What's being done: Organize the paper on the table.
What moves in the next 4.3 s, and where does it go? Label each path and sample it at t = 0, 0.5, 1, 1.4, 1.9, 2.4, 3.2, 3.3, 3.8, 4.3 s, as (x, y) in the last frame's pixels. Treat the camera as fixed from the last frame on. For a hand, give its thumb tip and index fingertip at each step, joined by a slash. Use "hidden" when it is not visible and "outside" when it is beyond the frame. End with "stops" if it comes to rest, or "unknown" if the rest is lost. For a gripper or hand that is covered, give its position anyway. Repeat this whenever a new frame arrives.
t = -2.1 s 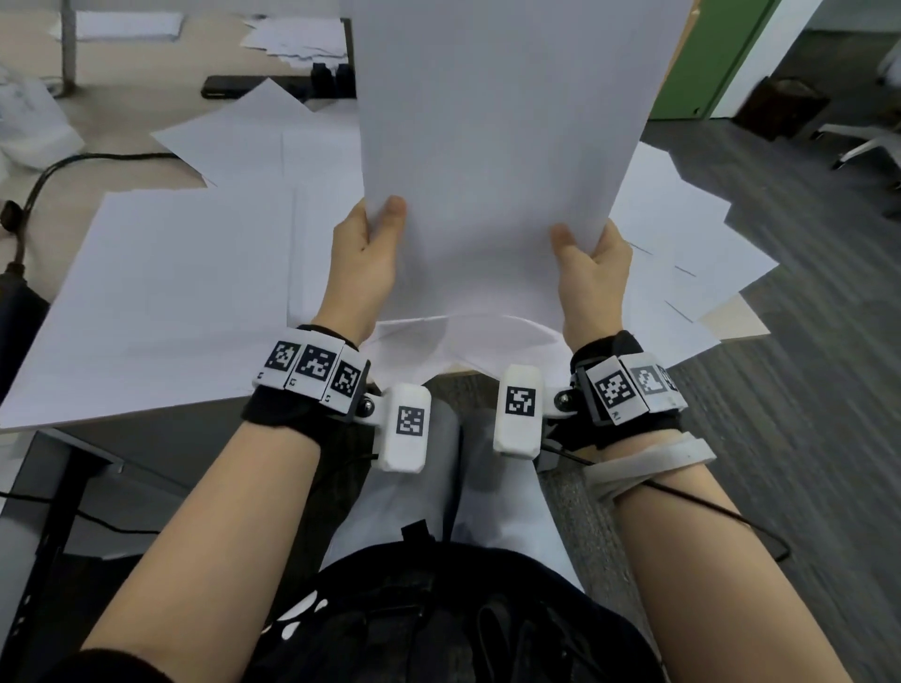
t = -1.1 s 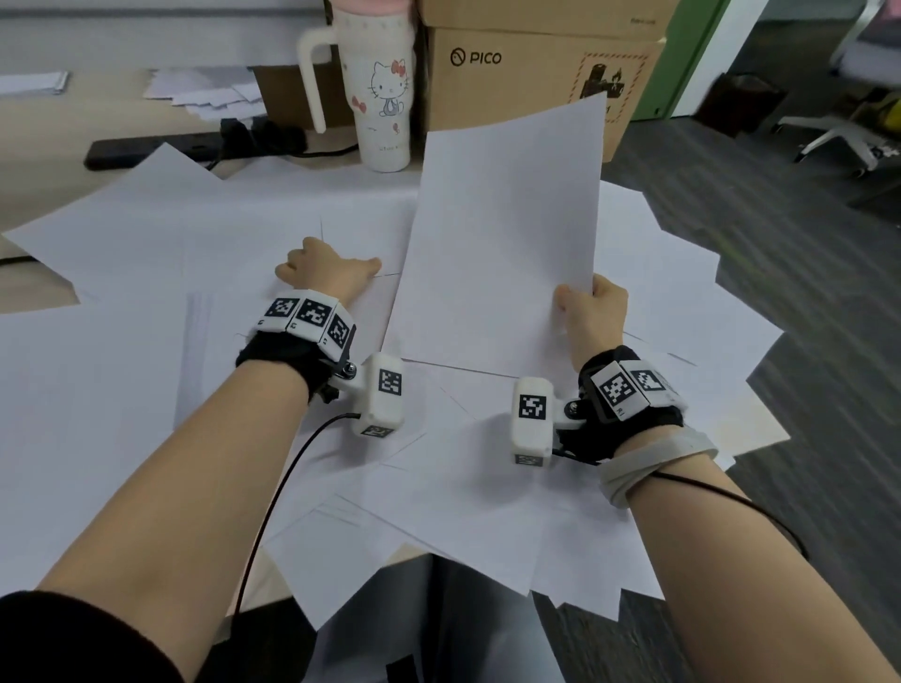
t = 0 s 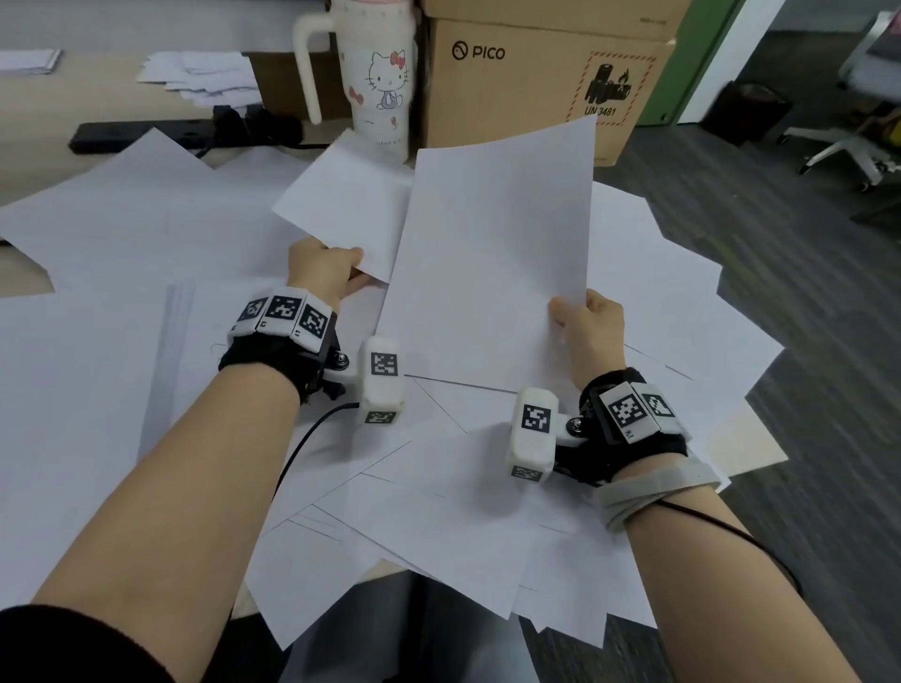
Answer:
stack of white paper: (490, 260) (486, 244) (497, 131) (422, 310) (392, 416) (394, 302) (398, 247) (408, 245) (393, 238) (401, 267)
white paper sheet: (363, 208) (323, 153) (215, 86) (245, 354) (257, 416) (177, 274) hidden hidden hidden hidden
left hand: (360, 260)/(362, 249) (290, 217)/(297, 202) (175, 130)/(172, 96) (197, 273)/(202, 254) (275, 400)/(287, 373) (246, 324)/(242, 305) (242, 288)/(265, 301) (257, 305)/(264, 314) (304, 265)/(311, 265) (334, 285)/(342, 277)
right hand: (556, 313)/(558, 302) (553, 308)/(551, 308) (586, 259)/(583, 252) (535, 352)/(527, 347) (507, 421)/(519, 431) (516, 370)/(500, 346) (494, 379)/(497, 337) (484, 376)/(493, 339) (569, 314)/(567, 300) (550, 320)/(583, 283)

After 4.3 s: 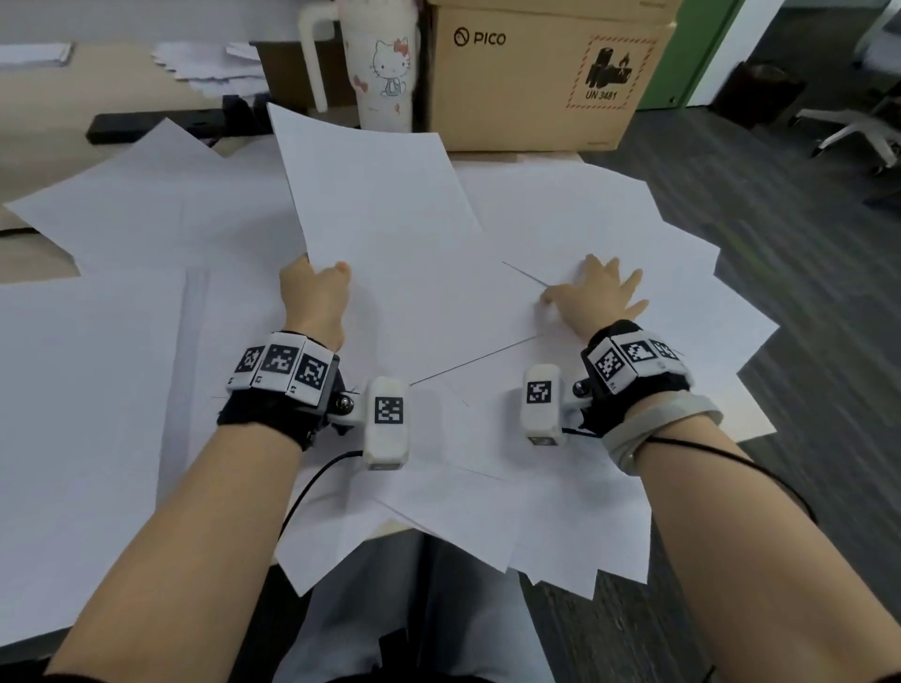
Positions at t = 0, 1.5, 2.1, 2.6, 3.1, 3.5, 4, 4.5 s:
stack of white paper: (405, 251) (406, 321) (287, 372) (368, 340) (372, 281) (384, 179) (366, 183) (323, 264)
white paper sheet: (584, 246) (470, 152) (392, 234) (365, 325) (377, 277) hidden hidden hidden
left hand: (342, 268)/(350, 260) (298, 317)/(301, 308) (253, 301)/(296, 340) (303, 354)/(310, 337) (289, 335)/(289, 307) (288, 297)/(280, 260) (300, 292)/(283, 298) (302, 318)/(289, 329)
right hand: (549, 301)/(582, 266) (561, 232)/(571, 271) (534, 218)/(545, 258) (469, 291)/(476, 305) (452, 308)/(482, 278) (487, 274)/(502, 249) (509, 326)/(517, 276) (584, 372)/(605, 342)

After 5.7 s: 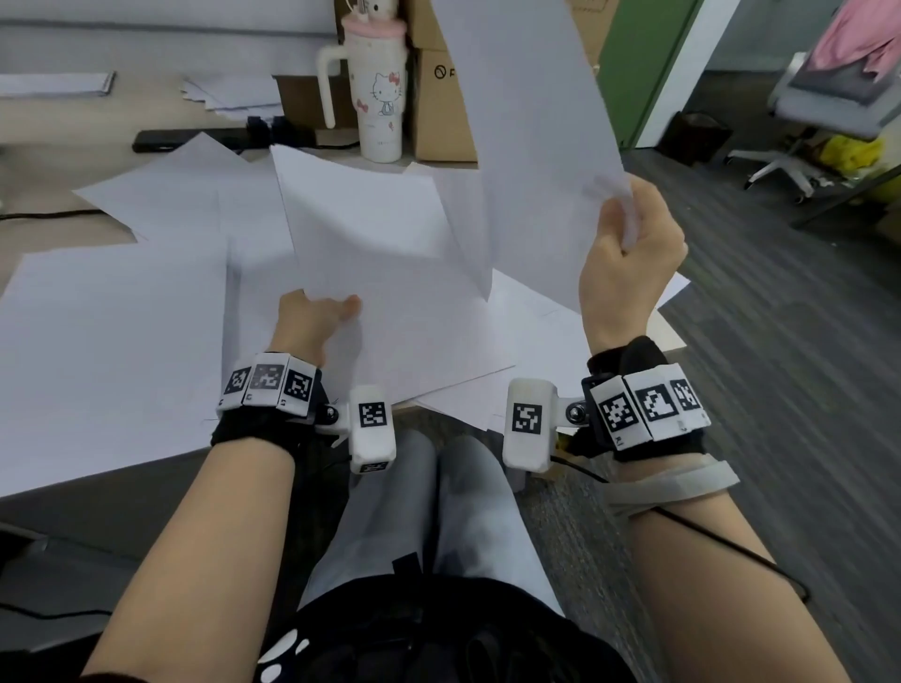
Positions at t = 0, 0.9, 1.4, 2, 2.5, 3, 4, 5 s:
stack of white paper: (394, 282) (379, 362) (372, 376) (384, 319) (386, 311) (385, 270) (384, 280) (347, 333)
white paper sheet: (542, 148) (370, 189) (395, 258) (392, 294) (388, 312) hidden hidden hidden
white paper sheet: hidden hidden hidden hidden hidden (502, 232) (459, 225) (402, 228)
left hand: (359, 300)/(350, 301) (316, 277)/(331, 315) (298, 288)/(335, 305) (302, 291)/(337, 304) (317, 319)/(322, 303) (314, 278)/(321, 266) (314, 291)/(324, 276) (294, 290)/(314, 306)
right hand: (616, 206)/(604, 179) (481, 214)/(496, 210) (472, 284)/(479, 289) (473, 304)/(471, 308) (467, 291)/(477, 277) (493, 260)/(551, 245) (532, 221)/(520, 227) (522, 199)/(521, 229)

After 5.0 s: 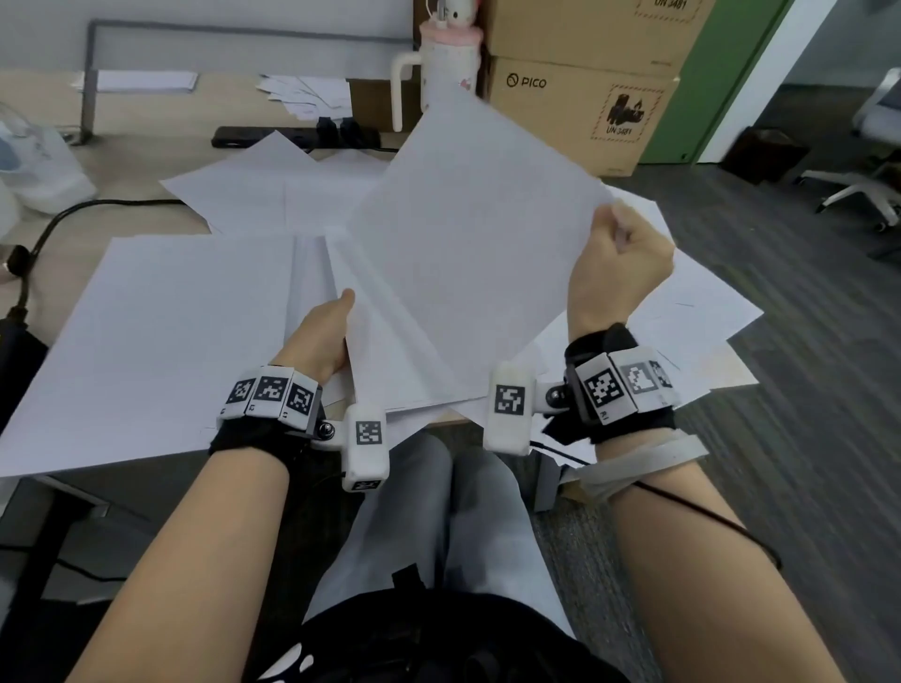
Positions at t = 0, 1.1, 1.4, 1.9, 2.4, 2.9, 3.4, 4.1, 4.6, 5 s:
stack of white paper: (401, 338) (436, 250) (454, 167) (464, 190) (461, 194) (271, 209) (181, 312) (206, 336) (168, 340) (168, 340)
white paper sheet: (472, 239) (435, 250) hidden hidden hidden hidden hidden hidden hidden hidden
left hand: (354, 292)/(372, 308) (361, 288)/(364, 255) (360, 239)/(361, 205) (335, 207)/(351, 214) (368, 265)/(374, 265) (157, 255)/(160, 256) (50, 328)/(61, 333) (67, 353)/(43, 330) (291, 317)/(288, 290) (390, 345)/(387, 310)
right hand: (600, 217)/(598, 249) (521, 300)/(541, 281) (531, 255)/(538, 248) (522, 275)/(525, 260) (503, 307)/(506, 289) (366, 300)/(352, 279) (249, 363)/(240, 348) (261, 365)/(285, 348) (418, 327)/(421, 309) (437, 334)/(458, 325)

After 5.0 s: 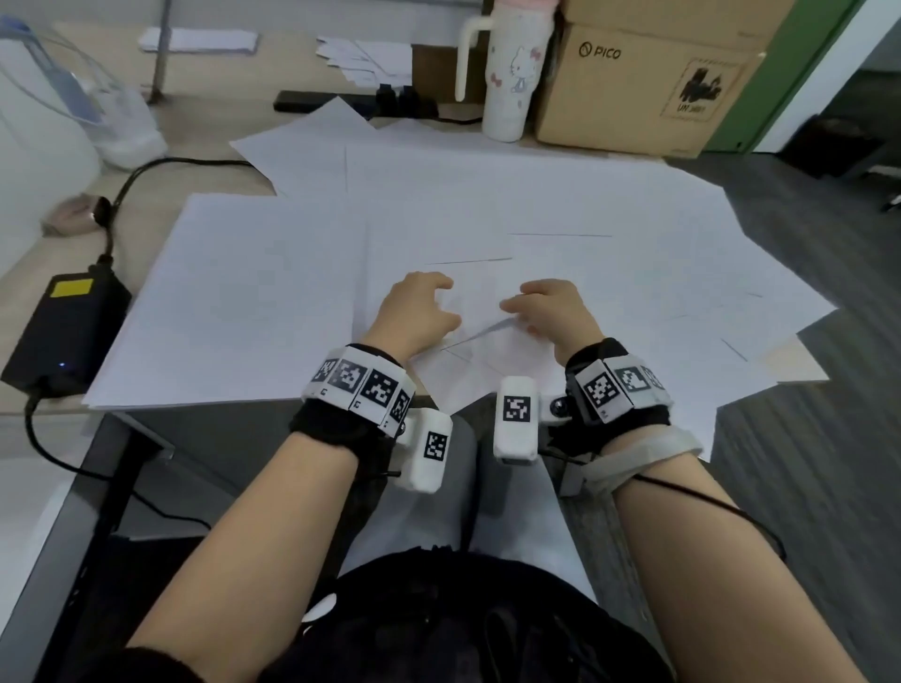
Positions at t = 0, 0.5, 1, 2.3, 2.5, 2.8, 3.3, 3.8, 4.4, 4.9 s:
thin bunch of white paper: (436, 275) (434, 267) (467, 254) (460, 230) (462, 227) (472, 219) (476, 219) (530, 136) (575, 141) (466, 145)
left hand: (454, 313)/(450, 278) (416, 304)/(413, 293) (414, 293)/(398, 281) (496, 273)/(486, 237) (490, 234)/(477, 202) (533, 241)/(534, 222) (537, 253)/(556, 249) (470, 187)/(461, 168) (517, 211)/(512, 191) (442, 199)/(445, 208)
right hand: (499, 306)/(517, 299) (490, 287)/(496, 285) (591, 267)/(606, 280) (533, 257)/(542, 241) (544, 256)/(540, 246) (563, 230)/(535, 245) (563, 263)/(552, 252) (611, 262)/(603, 233) (604, 260)/(607, 241) (632, 298)/(659, 281)

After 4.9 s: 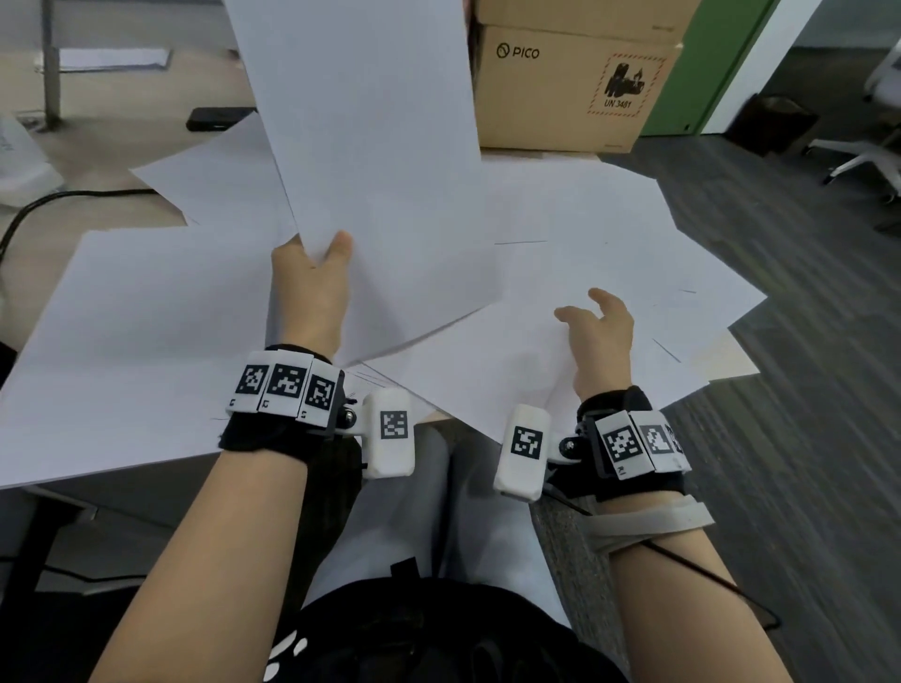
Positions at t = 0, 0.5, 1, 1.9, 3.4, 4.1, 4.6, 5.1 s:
thin bunch of white paper: (377, 162) (399, 241) (413, 215) (548, 307) (466, 172) (312, 156) (329, 193) (346, 198)
white paper sheet: (493, 338) (503, 327) (558, 299) (559, 322) hidden hidden hidden hidden
left hand: (346, 225)/(350, 234) (370, 285)/(373, 279) (359, 259)/(361, 251) (491, 307)/(489, 305) (403, 218)/(406, 223) (292, 220)/(300, 213) (301, 229)/(300, 227) (315, 229)/(320, 220)
right hand: (561, 310)/(589, 288) (543, 323)/(582, 308) (591, 341)/(579, 335) (627, 326)/(608, 332) (548, 261)/(541, 260) (483, 236)/(480, 236) (470, 214)/(471, 209) (462, 200)/(459, 201)

